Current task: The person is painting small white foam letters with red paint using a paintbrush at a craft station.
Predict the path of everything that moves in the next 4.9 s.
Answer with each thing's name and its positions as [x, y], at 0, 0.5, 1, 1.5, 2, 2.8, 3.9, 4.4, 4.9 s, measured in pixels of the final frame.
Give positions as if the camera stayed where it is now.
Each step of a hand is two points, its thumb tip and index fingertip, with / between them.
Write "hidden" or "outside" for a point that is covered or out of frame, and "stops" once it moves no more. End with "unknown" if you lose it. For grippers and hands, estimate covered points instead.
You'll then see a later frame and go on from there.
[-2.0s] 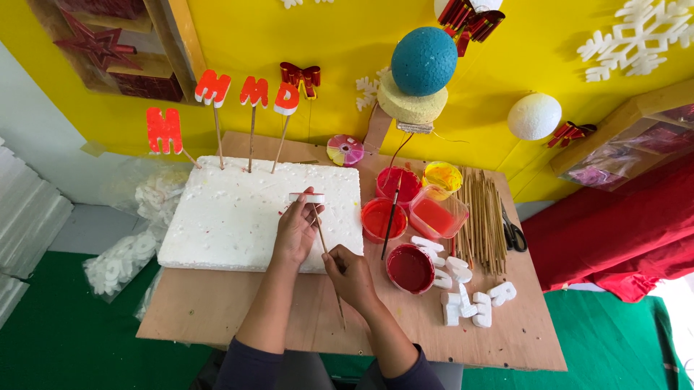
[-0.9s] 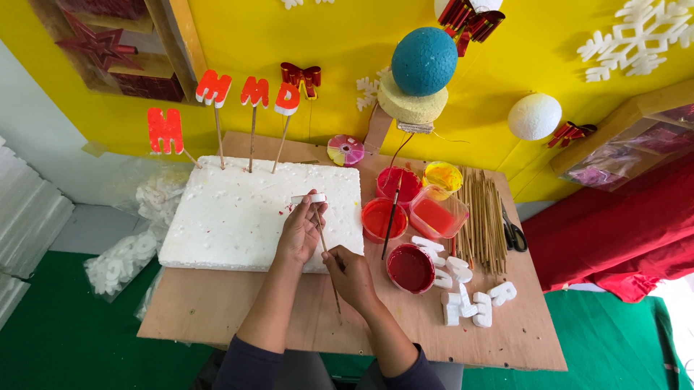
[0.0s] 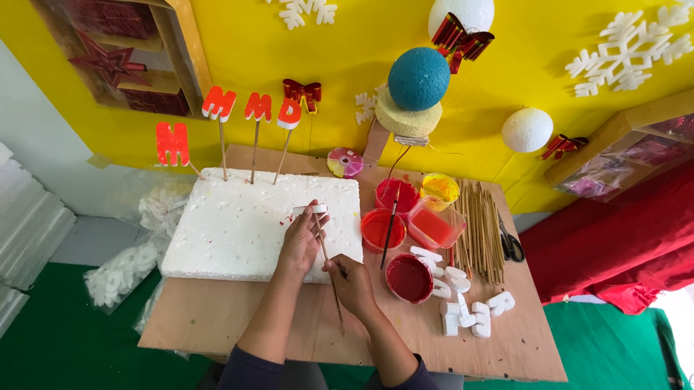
red-painted foam letter D: [310, 209] [311, 210] [312, 209] [314, 210] [326, 206] [355, 224] [355, 102] [334, 129] [363, 129]
wooden skewer: [330, 273] [329, 273] [329, 274] [327, 274] [330, 268] [339, 263] [329, 154] [313, 167] [333, 164]
left hand: [309, 207]/[315, 202] [308, 207]/[316, 201] [308, 208]/[317, 202] [310, 208]/[318, 202] [291, 205]/[320, 203] [297, 208]/[303, 208] [287, 204]/[293, 199] [281, 202]/[286, 210] [278, 203]/[283, 206]
right hand: [329, 259]/[324, 270] [329, 260]/[324, 271] [329, 260]/[324, 271] [326, 264]/[325, 273] [328, 263]/[327, 267] [335, 261]/[338, 260] [326, 161]/[329, 166] [311, 170]/[313, 170] [330, 166]/[329, 169]

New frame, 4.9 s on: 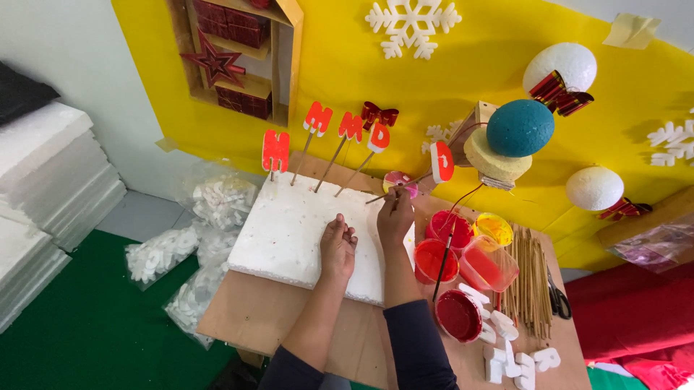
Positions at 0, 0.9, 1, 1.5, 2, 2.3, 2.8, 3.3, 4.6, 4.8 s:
red-painted foam letter D: [441, 161] [424, 165] [421, 163] [414, 156] [415, 151] [413, 149] [409, 151] [402, 141] stops
wooden skewer: [399, 188] [385, 189] [384, 189] [381, 185] [380, 182] [379, 181] [376, 183] [373, 176] stops
left hand: [338, 216]/[342, 220] [327, 215]/[334, 223] [329, 216]/[335, 222] [330, 218]/[334, 221] [330, 220]/[334, 221] [331, 220]/[334, 222] [329, 220]/[335, 224] [324, 207]/[334, 223] [358, 216]/[355, 207] [355, 216]/[353, 208]
right hand: [395, 190]/[393, 192] [380, 189]/[378, 191] [377, 189]/[377, 190] [373, 188]/[372, 191] [368, 193]/[368, 192] [364, 194]/[364, 196] [362, 195]/[364, 193] [384, 279]/[391, 254] [472, 360]/[492, 335] [484, 345]/[487, 326]

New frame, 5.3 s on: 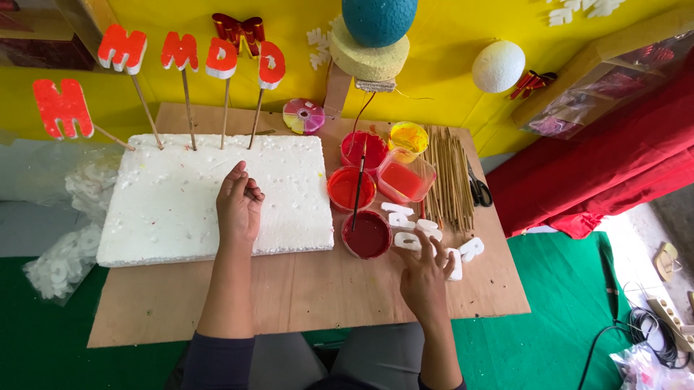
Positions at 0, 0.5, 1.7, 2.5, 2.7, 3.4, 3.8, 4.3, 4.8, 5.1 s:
white foam letter S: [428, 229] [428, 229] [419, 258] [390, 277] stops
left hand: [245, 173]/[243, 164] [244, 174]/[242, 165] [246, 176]/[243, 165] [246, 175]/[243, 164] [246, 175]/[242, 164] [245, 176]/[242, 165] [147, 232]/[138, 217] outside outside outside
right hand: [414, 272]/[393, 252] [423, 247]/[440, 228] [424, 278]/[431, 252] [427, 285]/[433, 282] [419, 289]/[420, 278] [445, 279]/[460, 267] [467, 271]/[468, 263] [411, 256]/[408, 252] [403, 258]/[398, 253] [391, 251]/[387, 245]

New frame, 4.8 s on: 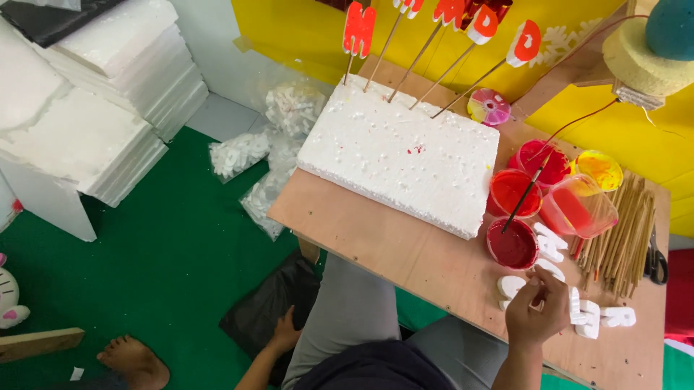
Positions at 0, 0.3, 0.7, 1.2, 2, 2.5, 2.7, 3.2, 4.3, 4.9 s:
clear plastic bag of foam letters: [264, 203] [264, 203] [264, 203] [260, 193] [184, 223] hidden outside outside [421, 332] [416, 340]
left hand: [314, 326]/[292, 304] [301, 305]/[293, 302] [277, 207]/[278, 186] [287, 200]/[283, 206] [180, 231]/[183, 218] [448, 324]/[470, 321] [509, 354]/[522, 346] [383, 307]/[374, 273] [298, 292]/[315, 276] [307, 286]/[318, 277]
right hand: [541, 278]/[539, 270] [527, 266]/[526, 258] [521, 264]/[521, 254] [527, 274]/[527, 265] [504, 301]/[498, 287] [407, 375]/[452, 303] [410, 347]/[466, 298] [430, 305]/[463, 279] [491, 287]/[472, 277] [448, 314]/[452, 307]

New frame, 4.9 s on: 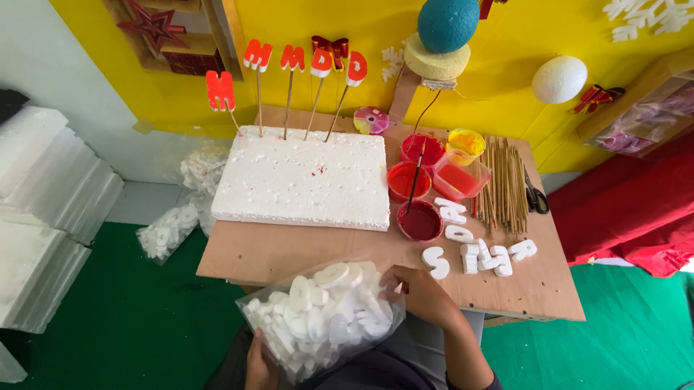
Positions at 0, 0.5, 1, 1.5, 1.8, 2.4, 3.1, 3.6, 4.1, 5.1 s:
clear plastic bag of foam letters: [322, 314] [328, 319] [326, 313] [328, 313] [316, 305] [291, 296] [283, 294] [286, 298] [285, 296] [280, 294]
white foam letter M: hidden hidden hidden [378, 289] [414, 253] [414, 260] [391, 271] stops
white foam letter M: hidden hidden hidden hidden [395, 280] [370, 266] [358, 262] [358, 265] [382, 266] [398, 268]
left hand: [257, 325]/[269, 315] [260, 327]/[270, 324] [252, 323]/[263, 316] [254, 322]/[265, 316] [245, 320]/[256, 312] [222, 324]/[228, 311] [220, 325]/[224, 312] [225, 324]/[227, 312] [223, 323]/[224, 312] [226, 318]/[224, 311]
right hand: [383, 296]/[385, 289] [385, 318]/[374, 305] [386, 292]/[382, 282] [383, 306]/[372, 279] [425, 246]/[425, 240] [422, 249]/[419, 243] [380, 278]/[373, 263] [359, 306]/[351, 276] [396, 284]/[395, 256] [442, 257]/[450, 247]

